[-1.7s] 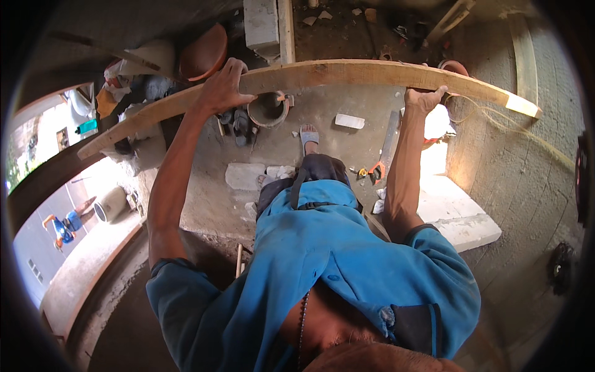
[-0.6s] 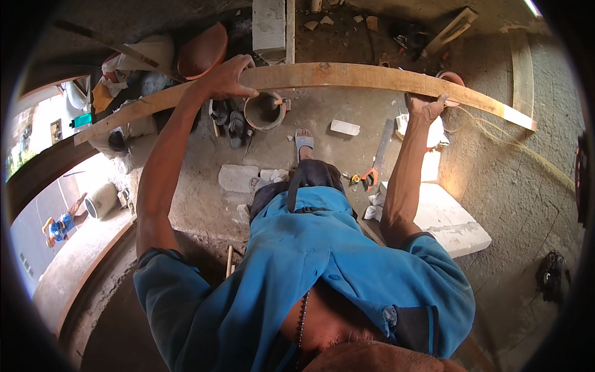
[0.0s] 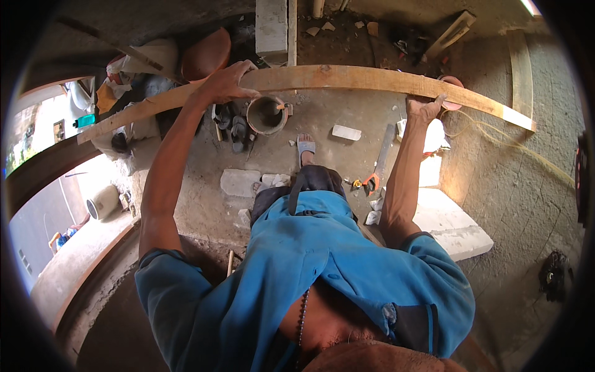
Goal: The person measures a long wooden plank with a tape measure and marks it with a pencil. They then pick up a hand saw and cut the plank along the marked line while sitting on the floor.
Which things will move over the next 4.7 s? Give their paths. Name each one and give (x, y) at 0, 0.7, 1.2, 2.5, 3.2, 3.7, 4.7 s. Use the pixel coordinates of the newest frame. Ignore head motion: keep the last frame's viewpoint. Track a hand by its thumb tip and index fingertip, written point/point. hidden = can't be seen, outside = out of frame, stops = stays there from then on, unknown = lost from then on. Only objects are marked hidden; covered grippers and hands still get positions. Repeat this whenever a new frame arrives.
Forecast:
long wooden plank: (318, 76) (309, 140) (290, 169) (307, 133) (315, 126) (292, 144) (286, 143)
left hand: (257, 95)/(253, 71) (237, 166)/(231, 140) (216, 197)/(210, 180) (270, 159)/(264, 150) (265, 161)/(255, 152) (264, 164)/(257, 156) (270, 158)/(268, 148)
right hand: (449, 95)/(442, 84) (425, 148)/(407, 120) (352, 164)/(336, 146) (331, 118)/(337, 119) (381, 76)/(386, 73) (385, 66)/(392, 61) (369, 161)/(379, 153)

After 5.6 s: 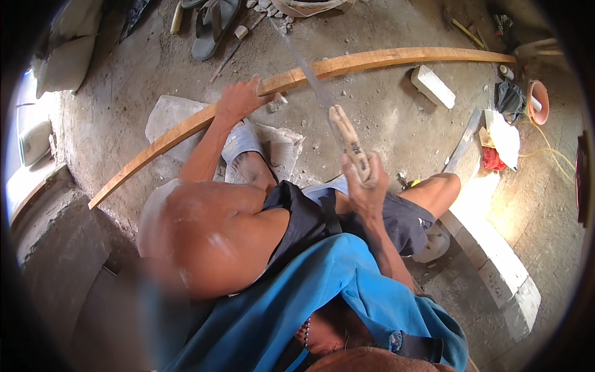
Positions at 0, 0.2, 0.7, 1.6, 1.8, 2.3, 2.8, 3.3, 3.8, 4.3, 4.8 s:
hand saw with wooden handle: (323, 96) (321, 100) (319, 118) (307, 102) (308, 108) (309, 111) (313, 130) (306, 91) (319, 131) (320, 103) (315, 92)
left hand: (279, 97)/(256, 80) (281, 99)/(260, 80) (286, 83)/(274, 81) (287, 79)/(270, 83) (285, 75)/(268, 80) (281, 73)/(269, 83) (280, 71)/(268, 84) (289, 87)/(279, 74) (288, 94)/(266, 80) (296, 93)/(279, 78) (296, 90)/(277, 74)
right hand: (343, 159)/(354, 157) (340, 162)/(352, 160) (332, 176)/(345, 175) (316, 164)/(328, 164) (316, 171)/(330, 175) (319, 174)/(330, 177) (328, 192)/(334, 184) (317, 139)/(331, 147) (329, 188)/(342, 183) (337, 160)/(348, 159) (329, 154)/(338, 148)

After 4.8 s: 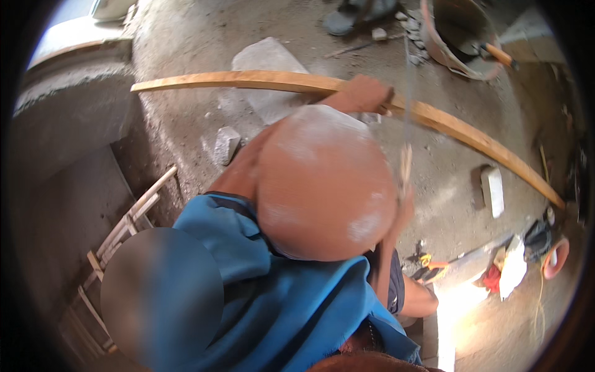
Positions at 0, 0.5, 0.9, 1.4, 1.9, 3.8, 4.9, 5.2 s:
long wooden plank: (423, 113) (413, 107) (415, 111) (417, 110) (420, 110) (413, 108) stops
hand saw with wooden handle: (408, 130) (404, 117) (398, 132) (403, 119) (406, 118) (398, 124) (383, 216) (397, 128)
left hand: (392, 117)/(382, 91) (385, 116)/(377, 89) (383, 115)/(375, 90) (388, 111)/(381, 86) (388, 114)/(380, 88) (383, 113)/(377, 88) stops
right hand: (388, 190)/(397, 189) (388, 167)/(396, 173) (380, 190)/(390, 189) (386, 174)/(395, 177) (386, 168)/(394, 175) (381, 183)/(390, 183) (367, 251)/(377, 249) (379, 187)/(389, 187)

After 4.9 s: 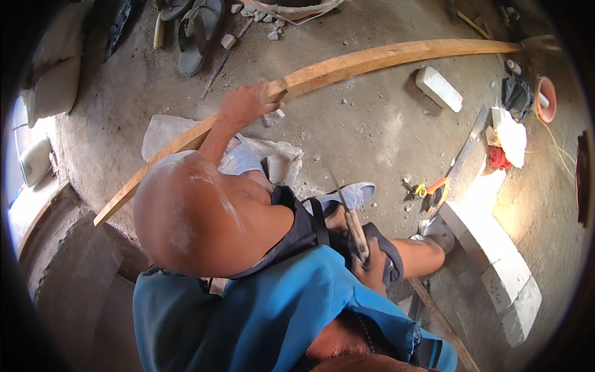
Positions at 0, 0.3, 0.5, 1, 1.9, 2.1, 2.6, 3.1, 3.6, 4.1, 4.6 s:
long wooden plank: (307, 78) (310, 79) (307, 79) (306, 77) (306, 79) (315, 77) (315, 77) (313, 78) (312, 79) (289, 78) (287, 81)
hand saw with wooden handle: (342, 197) (304, 113) (345, 195) (339, 192) (341, 190) (312, 109) (307, 100) (311, 110) (312, 119) (284, 110) (287, 144)
left hand: (281, 105)/(262, 87) (285, 106)/(266, 87) (281, 107)/(261, 86) (282, 107)/(262, 83) (280, 105)/(262, 85) (285, 105)/(266, 86) (286, 104)/(268, 84) (284, 104)/(265, 84) (285, 107)/(264, 85) (248, 107)/(241, 85) (250, 111)/(239, 94)
right hand: (347, 237)/(355, 230) (321, 175)/(330, 168) (350, 235)/(357, 224) (342, 232)/(349, 222) (345, 230)/(351, 222) (325, 184)/(334, 178) (313, 157)/(324, 153) (318, 166)/(328, 162) (313, 169)/(325, 165) (294, 169)/(307, 164) (382, 120)/(394, 104)

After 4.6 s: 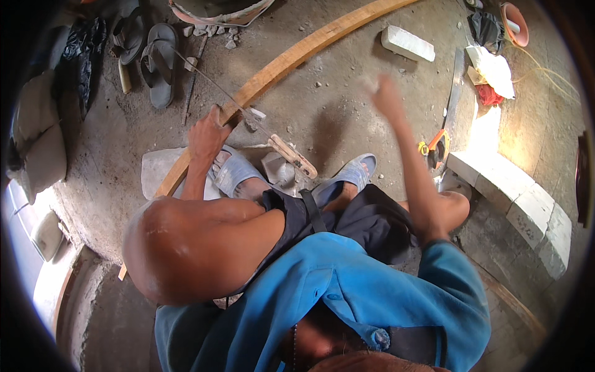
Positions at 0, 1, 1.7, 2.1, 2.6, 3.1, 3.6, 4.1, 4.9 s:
long wooden plank: (258, 84) (301, 69) (277, 94) (292, 95) (271, 116) (273, 106) (247, 48) (244, 44) (228, 58)
hand saw with wooden handle: (249, 117) (249, 117) (249, 117) (249, 117) (249, 117) (249, 117) (269, 80) (255, 72) (229, 73)
small white brick: (408, 43) (408, 43) (408, 43) (408, 43) (286, 128) (216, 98) (222, 94) stops
left hand: (232, 123)/(217, 110) (287, 96)/(263, 87) (251, 135)/(234, 120) (258, 137)/(240, 127) (253, 152)/(235, 142) (259, 137)/(240, 129) (235, 82)/(213, 73) (224, 77)/(206, 68) (209, 123)/(183, 99)
right hand: (361, 92)/(369, 73) (349, 78)/(331, 81) outside/(292, 2) outside (264, 117)/(269, 95) (209, 60)/(218, 46) (295, 131)/(307, 105) (283, 116)/(291, 93) (270, 117)/(274, 86)

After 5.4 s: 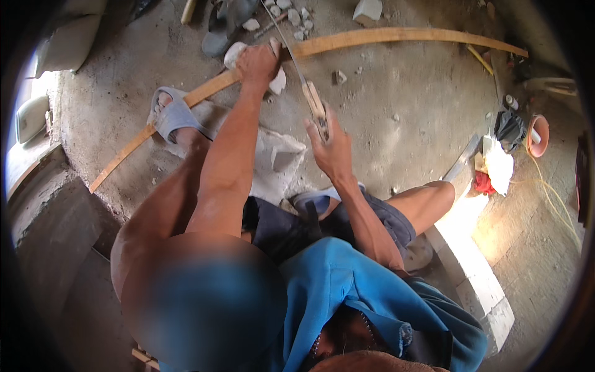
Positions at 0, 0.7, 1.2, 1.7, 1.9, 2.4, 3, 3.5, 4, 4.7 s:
long wooden plank: (311, 46) (302, 50) (300, 51) (298, 47) (304, 50) (302, 52) (303, 51) (300, 51) (309, 50) (306, 48)
hand saw with wooden handle: (299, 73) (311, 103) (303, 86) (297, 72) (329, 156) (325, 148) (318, 112) (300, 85) (294, 62) (288, 56)
left hand: (271, 43)/(264, 55) (267, 43)/(261, 52) (265, 44)/(260, 52) (265, 39)/(259, 50) (267, 41)/(259, 50) (268, 42)/(262, 51) (274, 41)/(264, 50) (270, 40)/(261, 49) (268, 42)/(261, 53) (276, 59)/(274, 44)
right hand: (307, 126)/(324, 101) (316, 165)/(333, 140) (311, 148)/(329, 123) (302, 124)/(319, 103) (329, 197)/(342, 173) (327, 193)/(339, 171) (322, 164)/(336, 142) (311, 141)/(325, 120) (308, 126)/(325, 101) outside

